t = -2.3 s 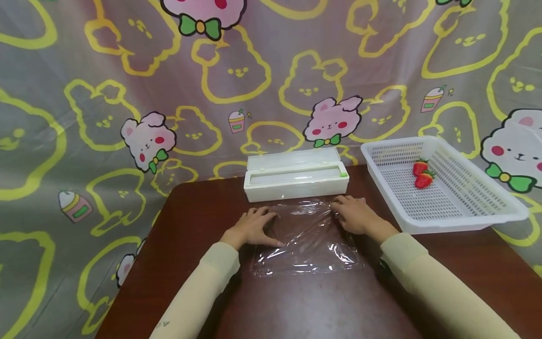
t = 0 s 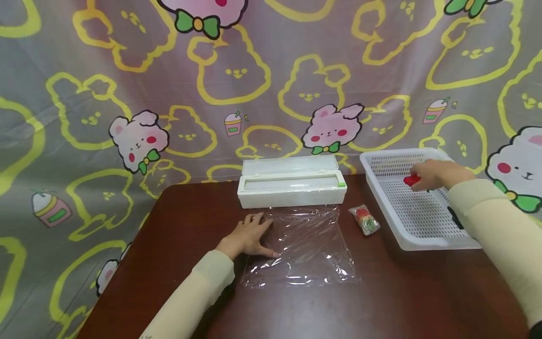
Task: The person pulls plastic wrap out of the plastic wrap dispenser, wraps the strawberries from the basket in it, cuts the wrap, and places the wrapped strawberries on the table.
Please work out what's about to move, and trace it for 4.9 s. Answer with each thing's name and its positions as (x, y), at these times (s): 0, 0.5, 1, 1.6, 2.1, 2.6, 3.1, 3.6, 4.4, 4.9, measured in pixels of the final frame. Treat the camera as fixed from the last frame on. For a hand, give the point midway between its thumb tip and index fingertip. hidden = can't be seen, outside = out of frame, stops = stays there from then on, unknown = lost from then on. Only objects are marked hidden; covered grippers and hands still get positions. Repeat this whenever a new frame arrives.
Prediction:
red strawberry: (412, 180) (371, 183) (312, 229) (302, 248) (301, 252) stops
left hand: (275, 238) (283, 220) (310, 232) (299, 252) (294, 256) (259, 282) (250, 283) (250, 280) (250, 259) (251, 257)
right hand: (416, 183) (371, 190) (313, 233) (302, 251) (304, 251) (352, 276) (356, 276) (357, 274) (354, 253) (351, 249)

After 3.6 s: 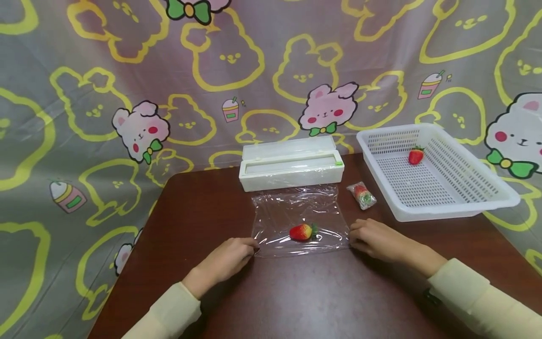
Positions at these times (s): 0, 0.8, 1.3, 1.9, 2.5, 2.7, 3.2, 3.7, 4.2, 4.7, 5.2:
red strawberry: (302, 233) (302, 233) (302, 233) (302, 233) (302, 233) (302, 233) (302, 233) (302, 233) (302, 233) (303, 227) (302, 222)
clear plastic wrap sheet: (300, 222) (299, 216) (299, 216) (298, 216) (298, 215) (299, 215) (298, 216) (299, 214) (298, 214) (298, 212) (297, 209)
left hand: (253, 257) (253, 238) (254, 237) (249, 233) (279, 236) (271, 235) (250, 240) (266, 245) (260, 240) (258, 236) (257, 223)
right hand: (354, 247) (351, 228) (348, 225) (347, 218) (334, 230) (339, 230) (348, 230) (339, 235) (340, 230) (342, 230) (340, 222)

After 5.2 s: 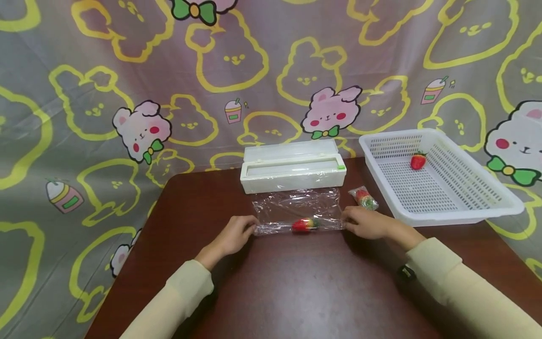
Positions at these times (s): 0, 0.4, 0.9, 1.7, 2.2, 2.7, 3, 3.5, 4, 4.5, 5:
red strawberry: (304, 225) (301, 218) (301, 218) (302, 218) (302, 218) (302, 218) (302, 218) (302, 217) (302, 216) (300, 209) (297, 202)
clear plastic wrap sheet: (298, 212) (299, 210) (297, 209) (299, 208) (298, 209) (299, 209) (300, 208) (300, 208) (300, 207) (299, 205) (297, 200)
left hand: (258, 226) (260, 218) (256, 216) (274, 220) (257, 224) (270, 228) (269, 224) (266, 221) (265, 221) (262, 212) (262, 203)
right hand: (342, 226) (343, 218) (340, 211) (328, 219) (340, 219) (336, 221) (338, 222) (339, 218) (339, 217) (337, 206) (333, 196)

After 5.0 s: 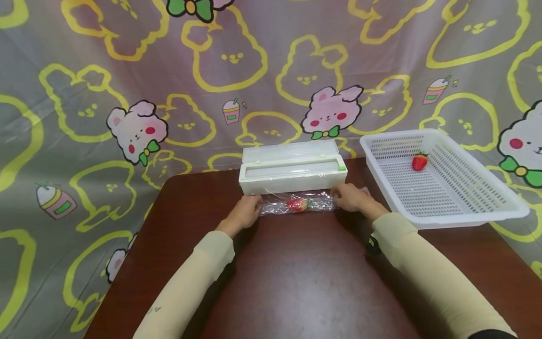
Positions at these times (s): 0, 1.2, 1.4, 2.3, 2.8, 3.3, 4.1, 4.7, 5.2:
left hand: (261, 205) (288, 207) (290, 205) (272, 211) (264, 212) (259, 212) (263, 214) (264, 220) (280, 202)
right hand: (334, 198) (314, 209) (314, 210) (320, 209) (328, 210) (330, 210) (337, 207) (337, 212) (334, 165)

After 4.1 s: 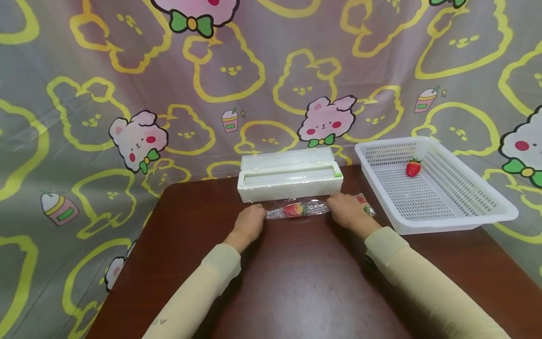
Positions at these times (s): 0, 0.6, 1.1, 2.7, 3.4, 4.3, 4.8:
left hand: (261, 220) (262, 225) (278, 207) (334, 178) unknown
right hand: (334, 212) (334, 216) (330, 171) (337, 179) (337, 184) (339, 182) (330, 216)

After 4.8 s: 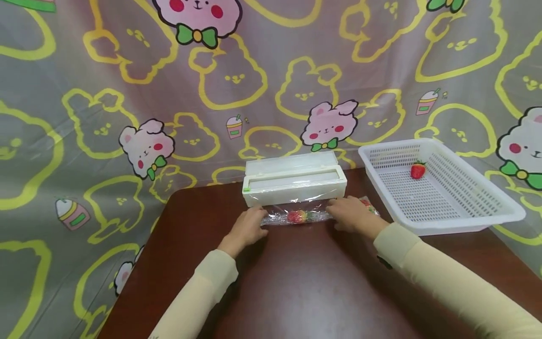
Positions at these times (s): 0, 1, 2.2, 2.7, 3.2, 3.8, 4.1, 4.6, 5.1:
red strawberry: (298, 217) (305, 243) (306, 247) (304, 241) (303, 241) (304, 242) (304, 242) (307, 246) (307, 237)
clear plastic wrap sheet: (296, 212) (302, 230) (309, 241) (308, 238) (305, 238) (305, 238) (306, 239) (309, 242) (310, 237)
left hand: (264, 224) (259, 252) (263, 250) (263, 237) (279, 248) (264, 250) (265, 250) (264, 251) (265, 237)
right hand: (335, 218) (350, 243) (357, 245) (353, 238) (330, 249) (346, 250) (348, 247) (355, 249) (353, 234)

